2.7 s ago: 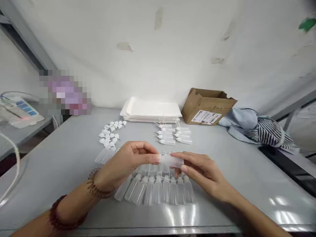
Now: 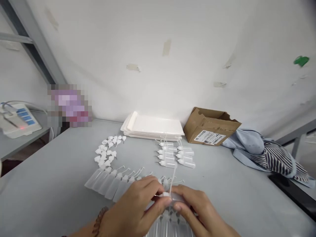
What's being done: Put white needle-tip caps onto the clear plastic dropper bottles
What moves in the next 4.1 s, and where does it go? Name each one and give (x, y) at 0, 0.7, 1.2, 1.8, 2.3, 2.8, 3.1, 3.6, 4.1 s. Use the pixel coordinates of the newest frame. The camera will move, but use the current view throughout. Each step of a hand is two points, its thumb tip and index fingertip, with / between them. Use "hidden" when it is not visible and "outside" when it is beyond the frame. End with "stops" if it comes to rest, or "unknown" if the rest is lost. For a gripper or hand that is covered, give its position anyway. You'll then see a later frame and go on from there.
clear plastic dropper bottle: (177, 199) (179, 196) (191, 164) (190, 165) (193, 165) (190, 165) stops
white needle-tip cap: (165, 196) (167, 194) (182, 162) (183, 165) stops
left hand: (166, 196)/(163, 206) (166, 194)/(164, 199) (138, 154)/(137, 153) (129, 144)/(129, 144) (116, 140)/(115, 142) (122, 139)/(119, 138) (125, 143)/(126, 139) (123, 144)/(123, 141) (123, 142)/(122, 140)
right hand: (175, 203)/(166, 199) (178, 201)/(169, 190) (191, 166)/(188, 163) (193, 167)/(190, 165) (195, 165)/(193, 162) (195, 178)/(195, 181) (190, 190)/(188, 194) (174, 190)/(167, 183) (168, 206)/(162, 178)

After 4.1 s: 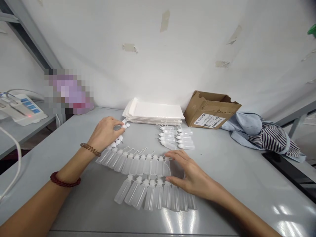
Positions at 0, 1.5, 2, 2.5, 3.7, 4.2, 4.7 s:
clear plastic dropper bottle: (167, 168) (181, 158) (180, 159) (176, 158) (174, 163) (176, 160) (173, 165)
white needle-tip cap: (121, 126) (149, 149) (163, 161) (162, 160) (162, 164) (166, 161) (161, 164)
left hand: (124, 127)/(124, 126) (151, 148)/(150, 149) (164, 162)/(166, 162) (164, 159)/(167, 162) (159, 165)/(165, 162) (164, 158)/(164, 162) (165, 157)/(154, 175)
right hand: (168, 177)/(163, 156) (185, 166)/(184, 145) (190, 156)/(175, 150) (184, 153)/(172, 151) (178, 161)/(168, 162) (178, 151)/(178, 173) (179, 173)/(175, 162)

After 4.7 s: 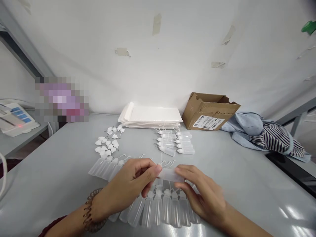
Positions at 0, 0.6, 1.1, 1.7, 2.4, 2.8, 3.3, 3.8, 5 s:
clear plastic dropper bottle: (172, 175) (172, 173) (171, 174) (173, 171) (192, 131) (186, 136) stops
white needle-tip cap: (159, 172) (161, 172) (160, 171) (161, 171) (173, 146) (179, 135) stops
clear plastic dropper bottle: (195, 214) (195, 214) (195, 214) (195, 214) (195, 214) (195, 214) (195, 214) (193, 209) (193, 196)
white needle-tip cap: hidden hidden hidden hidden hidden (116, 143) (121, 140) stops
left hand: (163, 167)/(151, 188) (162, 175)/(164, 174) (162, 171)/(151, 191) (163, 175)/(165, 178) (113, 132)/(115, 134) (119, 145)/(119, 145) (125, 141)/(123, 144) (128, 141)/(125, 142) (126, 137)/(125, 141)
right hand: (179, 184)/(173, 173) (175, 166)/(176, 181) (175, 175)/(172, 176) (176, 167)/(176, 176) (185, 131)/(183, 129) (193, 155)/(189, 151) (207, 236)/(188, 190) outside/(190, 195) (196, 215)/(192, 190)

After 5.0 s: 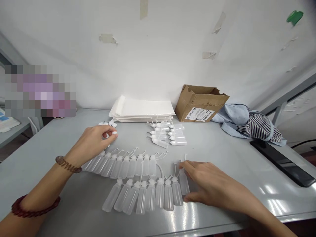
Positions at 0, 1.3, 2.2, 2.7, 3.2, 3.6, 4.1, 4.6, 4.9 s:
clear plastic dropper bottle: (184, 182) (166, 183) (178, 181) (173, 172) (168, 168) (165, 167) (163, 163) (167, 164) (168, 166)
white needle-tip cap: (114, 133) (156, 185) (156, 173) (154, 171) (153, 170) (153, 171) (153, 170) stops
left hand: (117, 131)/(116, 135) (160, 187)/(169, 193) (153, 180)/(162, 163) (152, 178)/(163, 159) (152, 176)/(161, 164) (153, 176)/(161, 164) (155, 175)/(164, 162) (155, 171)/(160, 157) (152, 176)/(163, 168)
right hand: (186, 198)/(183, 176) (162, 201)/(164, 166) (187, 207)/(165, 161) (185, 180)/(160, 167) (179, 169)/(160, 168) (174, 163)/(162, 168) (174, 158)/(162, 157) (176, 167)/(168, 158) (171, 162)/(173, 171)

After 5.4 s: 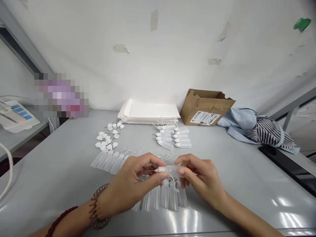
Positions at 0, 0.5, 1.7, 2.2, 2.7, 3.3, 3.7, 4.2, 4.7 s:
clear plastic dropper bottle: (174, 171) (177, 176) (173, 174) (176, 182) (156, 157) (197, 124) (193, 125) (186, 129) (183, 130)
white needle-tip cap: (161, 170) (165, 173) (164, 173) (165, 183) (145, 160) (189, 122) (185, 122) (176, 129) (176, 129)
left hand: (166, 173)/(167, 171) (165, 180)/(172, 174) (166, 171)/(155, 187) (173, 189)/(161, 191) (150, 165)/(145, 174) (111, 122)/(110, 118) (118, 125)/(117, 127) (117, 127)/(115, 127) (119, 124)/(116, 127)
right hand: (175, 168)/(175, 170) (173, 163)/(175, 189) (172, 181)/(167, 175) (172, 171)/(181, 196) (154, 145)/(167, 167) (199, 122)/(203, 135) (192, 123)/(187, 123) (185, 127)/(182, 126) (186, 149)/(188, 149)

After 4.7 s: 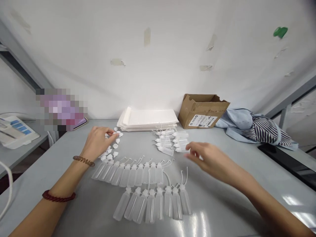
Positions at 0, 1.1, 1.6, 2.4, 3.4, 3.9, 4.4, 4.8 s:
clear plastic dropper bottle: (185, 201) (185, 197) (175, 183) (174, 176) (177, 171) (179, 180) (177, 182) (177, 177)
white needle-tip cap: (117, 134) (129, 139) (163, 166) (161, 167) (162, 171) (165, 177) (165, 179) (164, 174)
left hand: (119, 132)/(116, 136) (133, 139)/(130, 141) (166, 166)/(167, 169) (164, 165)/(163, 171) (167, 174)/(167, 174) (169, 180)/(168, 181) (169, 181)/(169, 185) (168, 169)/(168, 178)
right hand: (186, 154)/(188, 154) (188, 216)/(184, 195) (175, 196)/(167, 163) (182, 185)/(168, 169) (179, 173)/(173, 173) (177, 186)/(176, 183) (174, 177)/(172, 190) (176, 182)/(172, 174)

